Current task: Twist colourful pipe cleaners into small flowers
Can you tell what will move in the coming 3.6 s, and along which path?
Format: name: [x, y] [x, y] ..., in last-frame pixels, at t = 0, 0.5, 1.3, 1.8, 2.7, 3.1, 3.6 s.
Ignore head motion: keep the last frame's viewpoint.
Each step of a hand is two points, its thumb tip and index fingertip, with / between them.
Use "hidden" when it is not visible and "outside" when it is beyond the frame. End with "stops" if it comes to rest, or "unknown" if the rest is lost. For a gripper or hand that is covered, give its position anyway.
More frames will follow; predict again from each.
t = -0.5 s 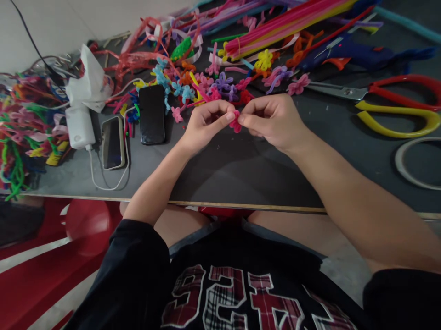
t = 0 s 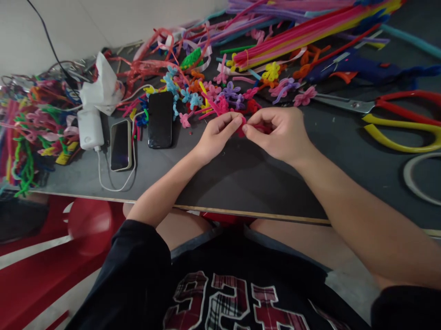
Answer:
left hand: [245, 115]/[243, 128] [239, 123]/[246, 129] [241, 119]/[240, 130] [243, 124]/[242, 134] [242, 120]/[241, 119] stops
right hand: [242, 129]/[247, 134] [239, 133]/[247, 138] [237, 124]/[242, 128] [233, 126]/[243, 130] [245, 109]/[253, 110] [234, 117]/[240, 121] [253, 103]/[250, 108]

